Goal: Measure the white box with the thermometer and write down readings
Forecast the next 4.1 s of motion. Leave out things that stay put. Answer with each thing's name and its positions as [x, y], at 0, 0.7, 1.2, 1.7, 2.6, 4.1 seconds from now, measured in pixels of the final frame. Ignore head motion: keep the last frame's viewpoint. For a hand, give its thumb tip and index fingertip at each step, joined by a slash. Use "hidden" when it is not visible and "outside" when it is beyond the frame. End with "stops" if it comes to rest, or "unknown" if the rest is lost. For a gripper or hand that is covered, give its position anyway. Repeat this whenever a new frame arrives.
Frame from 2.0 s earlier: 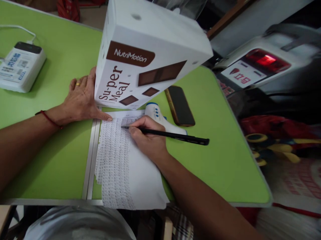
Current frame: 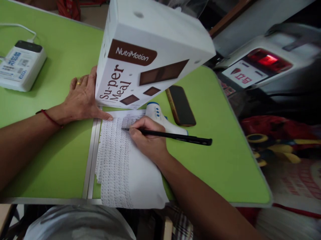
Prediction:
white NutriMotion Super Meal box: [146, 57] [146, 57] [146, 57] [145, 56] [137, 70] [139, 71]
black pen: [168, 135] [171, 134] [173, 133] [130, 149] stops
white and blue infrared thermometer: [163, 120] [163, 120] [163, 120] [163, 120] [176, 116] [159, 104]
left hand: [118, 121]/[105, 75] [118, 121]/[104, 76] [118, 121]/[106, 77] [114, 109]/[108, 68] [115, 100]/[107, 77] [117, 105]/[110, 80]
right hand: [132, 129]/[133, 132] [133, 129]/[136, 132] [135, 128]/[136, 131] [130, 132]/[117, 133] [152, 135]/[151, 128] [148, 117]/[137, 112]

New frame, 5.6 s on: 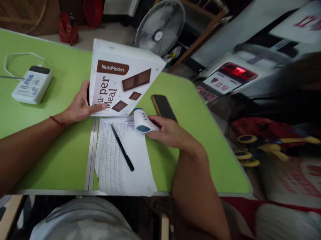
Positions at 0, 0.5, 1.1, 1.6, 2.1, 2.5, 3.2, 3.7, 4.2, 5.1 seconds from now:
black pen: [122, 148] [122, 148] [134, 139] [150, 132] [152, 133] [149, 134] [149, 133] [149, 134] [152, 132] [151, 133]
right hand: [145, 134]/[140, 126] [136, 134]/[136, 127] [126, 132]/[127, 123] [128, 128]/[124, 126] [126, 130]/[127, 133] stops

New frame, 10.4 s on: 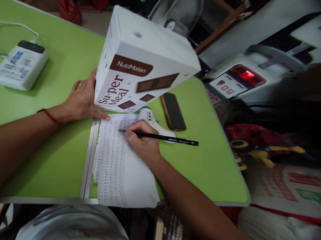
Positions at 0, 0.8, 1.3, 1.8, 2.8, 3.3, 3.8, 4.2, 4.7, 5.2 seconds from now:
white NutriMotion Super Meal box: [141, 63] [141, 63] [141, 63] [141, 63] [141, 63] [137, 66] [132, 69] [136, 84] [138, 83] [139, 83]
black pen: [160, 137] [159, 137] [160, 136] [162, 137] [159, 146] [129, 152] stops
white and blue infrared thermometer: [153, 122] [153, 122] [153, 122] [153, 122] [153, 122] [148, 121] [205, 99] [167, 112] [166, 112] [164, 112]
left hand: [114, 119]/[107, 76] [114, 119]/[106, 76] [112, 120]/[106, 77] [110, 123]/[104, 79] [112, 121]/[106, 76] [112, 106]/[104, 75] [116, 96]/[102, 78] [120, 108]/[109, 89] [121, 111]/[112, 89] [122, 111]/[112, 88]
right hand: [127, 131]/[130, 134] [128, 132]/[130, 135] [129, 131]/[131, 134] [129, 131]/[132, 134] [130, 129]/[126, 130] [150, 128]/[145, 116] [170, 116]/[177, 107] [142, 125]/[139, 127] [144, 124]/[135, 125] [141, 124]/[135, 125]

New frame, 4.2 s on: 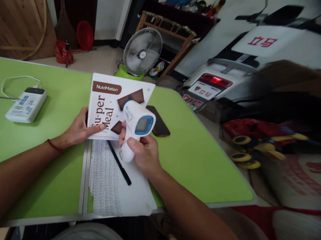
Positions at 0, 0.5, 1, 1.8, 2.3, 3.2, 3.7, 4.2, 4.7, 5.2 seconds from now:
white NutriMotion Super Meal box: [117, 107] [119, 106] [119, 106] [119, 106] [110, 94] [112, 93] [113, 92] stops
black pen: [119, 164] [119, 164] [119, 164] [119, 164] [119, 164] [119, 164] [118, 151] [119, 152] [139, 150] [141, 144]
white and blue infrared thermometer: [134, 127] [133, 127] [133, 128] [133, 128] [134, 133] [135, 136] stops
left hand: [107, 127]/[98, 113] [108, 129]/[100, 112] [108, 129]/[100, 112] [108, 131]/[100, 112] [100, 121]/[88, 103] [105, 130]/[91, 96] unknown
right hand: [123, 138]/[123, 140] [123, 138]/[120, 139] [122, 138]/[120, 139] [124, 138]/[121, 141] [137, 143]/[131, 133] [117, 155]/[120, 148] [115, 147]/[115, 139] [109, 151]/[108, 144] [119, 141]/[117, 138] [121, 143]/[121, 143]

